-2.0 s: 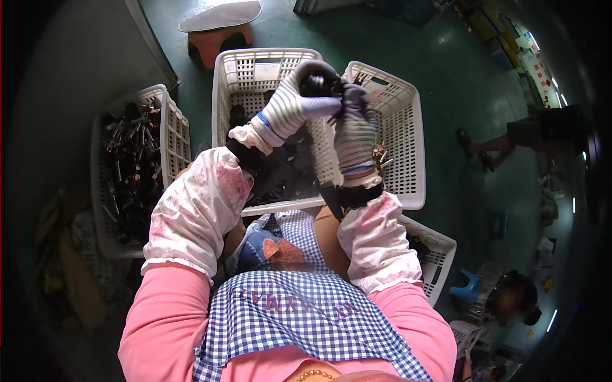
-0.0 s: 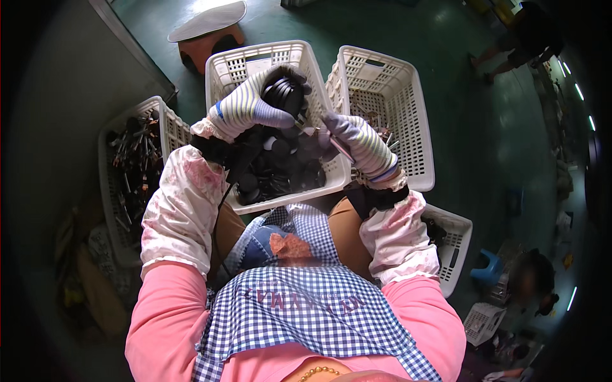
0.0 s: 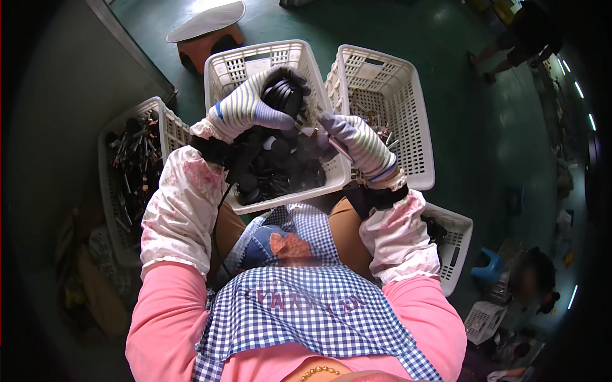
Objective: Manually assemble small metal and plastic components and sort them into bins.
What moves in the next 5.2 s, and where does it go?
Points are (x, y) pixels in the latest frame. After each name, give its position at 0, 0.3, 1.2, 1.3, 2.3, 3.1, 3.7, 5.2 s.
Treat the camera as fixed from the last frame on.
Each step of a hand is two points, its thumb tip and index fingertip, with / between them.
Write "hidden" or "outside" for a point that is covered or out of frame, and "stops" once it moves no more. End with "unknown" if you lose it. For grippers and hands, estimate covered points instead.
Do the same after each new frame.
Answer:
stack of black plastic discs: (284, 96) (293, 114) (293, 91) (296, 92) (307, 88) (313, 84) (334, 117) (298, 106)
metal clip with silver tube: (330, 139) (313, 135) (464, 210) (434, 233) hidden hidden hidden hidden
metal clip with silver tube: hidden hidden hidden hidden hidden hidden (385, 113) (346, 139)
left hand: (288, 126)/(303, 83) (297, 144)/(313, 112) (273, 80)/(307, 67) (277, 79)/(310, 70) (300, 94)/(316, 73) (301, 63)/(322, 69) (336, 99)/(341, 95) (289, 108)/(316, 75)
right hand: (328, 112)/(316, 137) (315, 124)/(309, 146) (469, 203)/(459, 201) (436, 227)/(431, 225) (388, 244)/(393, 243) (360, 153)/(362, 150) (394, 110)/(397, 115) (393, 122)/(344, 126)

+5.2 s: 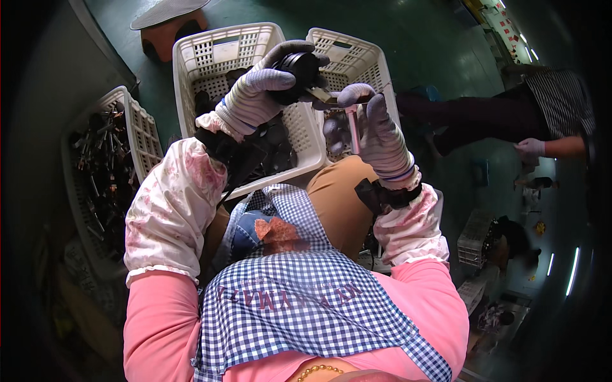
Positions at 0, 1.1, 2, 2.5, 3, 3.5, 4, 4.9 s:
stack of black plastic discs: (296, 76) (303, 98) (254, 47) (242, 47) (234, 37) (203, 49) (190, 44) (234, 48)
white basket of metal clips: (349, 91) (349, 91) (349, 91) (349, 91) (349, 91) (349, 91) (349, 91) (346, 104)
metal clip with silver tube: (346, 110) (334, 138) (408, 205) hidden hidden hidden hidden hidden
left hand: (291, 76)/(313, 47) (315, 127)/(328, 90) (240, 24)/(260, 19) (227, 30)/(248, 27) (218, 26)/(243, 25) (175, 39)/(206, 30) (154, 28)/(203, 20) (223, 30)/(234, 24)
right hand: (394, 93)/(341, 98) (335, 106)/(318, 123) (415, 196)/(411, 196) (371, 218)/(370, 219) (367, 218)/(367, 221) (382, 198)/(381, 202) (370, 198)/(368, 199) (389, 137)/(388, 137)

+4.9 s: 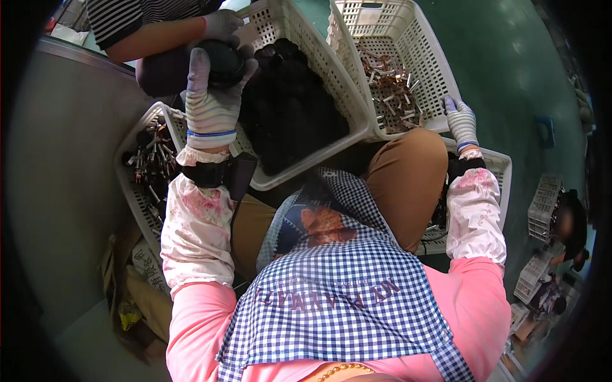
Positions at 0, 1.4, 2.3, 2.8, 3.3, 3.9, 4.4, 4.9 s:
stack of black plastic discs: (220, 63) (245, 64) (298, 56) (298, 50) (323, 58) (323, 52) (326, 57) (344, 58)
metal clip with silver tube: hidden hidden hidden hidden (397, 74) (362, 74) (371, 82) (348, 71)
left hand: (196, 56)/(213, 38) (205, 48)/(248, 34) (279, 35)/(299, 32) (272, 33)/(299, 32) (300, 32)/(325, 37) (297, 23)/(336, 29) (314, 30)/(340, 37) (336, 47)/(352, 53)
right hand: (447, 99)/(447, 99) (417, 118)/(420, 118) (373, 94)/(372, 90) (368, 81)/(370, 81) (430, 51)/(415, 48) (387, 63)/(370, 85) (373, 66)/(366, 85) (346, 69)/(350, 91)

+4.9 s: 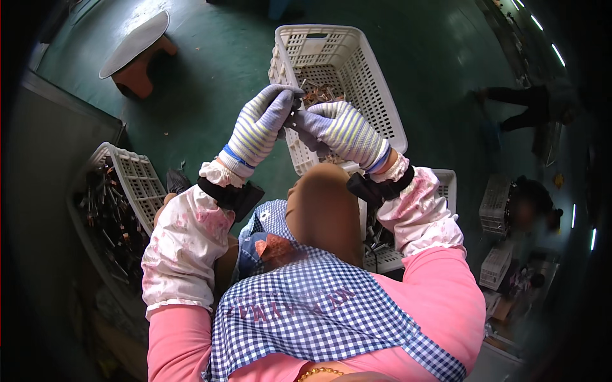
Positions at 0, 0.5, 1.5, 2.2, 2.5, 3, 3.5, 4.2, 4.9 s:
stack of black plastic discs: (295, 103) (260, 98) (267, 103) (273, 93) (273, 96) (286, 111) (299, 122) (273, 101) (279, 106)
metal clip with silver tube: (298, 117) (420, 138) hidden hidden hidden hidden hidden hidden hidden
metal clip with silver tube: hidden hidden hidden hidden hidden (353, 107) (314, 106) (310, 117) (305, 129)
left hand: (288, 93)/(301, 96) (247, 68)/(272, 71) (251, 82)/(272, 77) (264, 73)/(275, 71) (267, 77)/(276, 73) (285, 89)/(291, 86) (295, 96)/(307, 92) (253, 77)/(282, 80) (260, 76)/(291, 84)
right hand: (298, 115)/(300, 135) (430, 125)/(420, 120) (416, 187)/(416, 186) (334, 160)/(334, 157) (332, 164)/(333, 159) (350, 103)/(350, 101) (330, 79)/(331, 78) (338, 116)/(318, 114) (320, 115)/(313, 138)

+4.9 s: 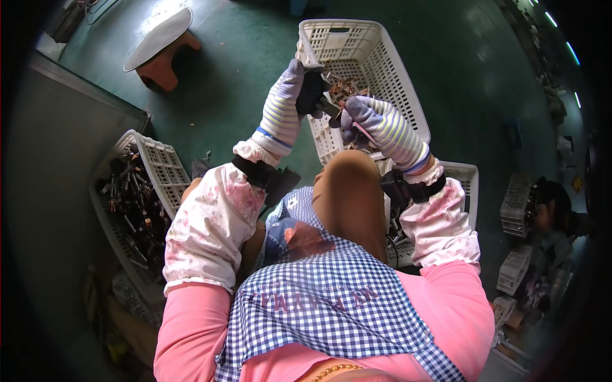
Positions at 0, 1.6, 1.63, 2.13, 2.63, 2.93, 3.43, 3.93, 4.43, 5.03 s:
stack of black plastic discs: (311, 92) (296, 101) (301, 99) (308, 98) (296, 81) (290, 76) (296, 78) (297, 86) (301, 92) (293, 85)
metal clip with silver tube: hidden hidden hidden hidden hidden hidden hidden (364, 96) (327, 94) (325, 102)
left hand: (292, 62)/(322, 71) (278, 73)/(305, 77) (285, 76)/(309, 77) (303, 85)/(307, 78) (279, 61)/(292, 63) (270, 57)/(284, 60) (274, 60)/(292, 62) (281, 65)/(295, 70) (280, 67)/(302, 74) (269, 66)/(291, 58)
right hand: (351, 100)/(344, 122) (423, 182)/(423, 183) (422, 181)/(423, 182) (428, 178)/(429, 181) (423, 92)/(422, 88) (349, 117)/(348, 116) (328, 151)/(324, 140) (368, 89)/(366, 98) (336, 65)/(337, 62) (330, 69)/(329, 88)

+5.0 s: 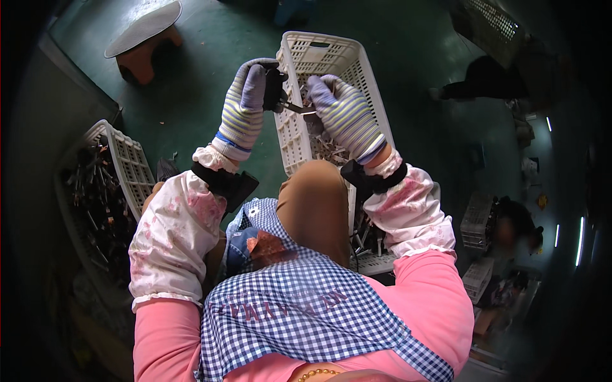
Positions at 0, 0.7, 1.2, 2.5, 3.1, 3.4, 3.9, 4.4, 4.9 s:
white basket of black discs: hidden hidden hidden (220, 70) (220, 100) (216, 103) (213, 99) (220, 124) (219, 124)
metal clip with silver tube: (302, 110) (287, 124) (274, 125) (405, 182) (359, 205) (377, 201) hidden hidden hidden
left hand: (255, 67)/(275, 64) (270, 77)/(275, 66) (272, 83)/(280, 75) (242, 101)/(238, 102) (244, 191)/(235, 171) (221, 168)/(212, 146) (227, 172)/(213, 155) (249, 219)/(245, 204) (245, 222)/(240, 204)
right hand: (313, 78)/(308, 97) (293, 94)/(294, 107) (286, 114)/(290, 110) (410, 169)/(409, 166) (359, 203)/(360, 201) (378, 201)/(376, 202) (391, 232)/(396, 231) (407, 192)/(412, 190) (360, 128)/(365, 119)

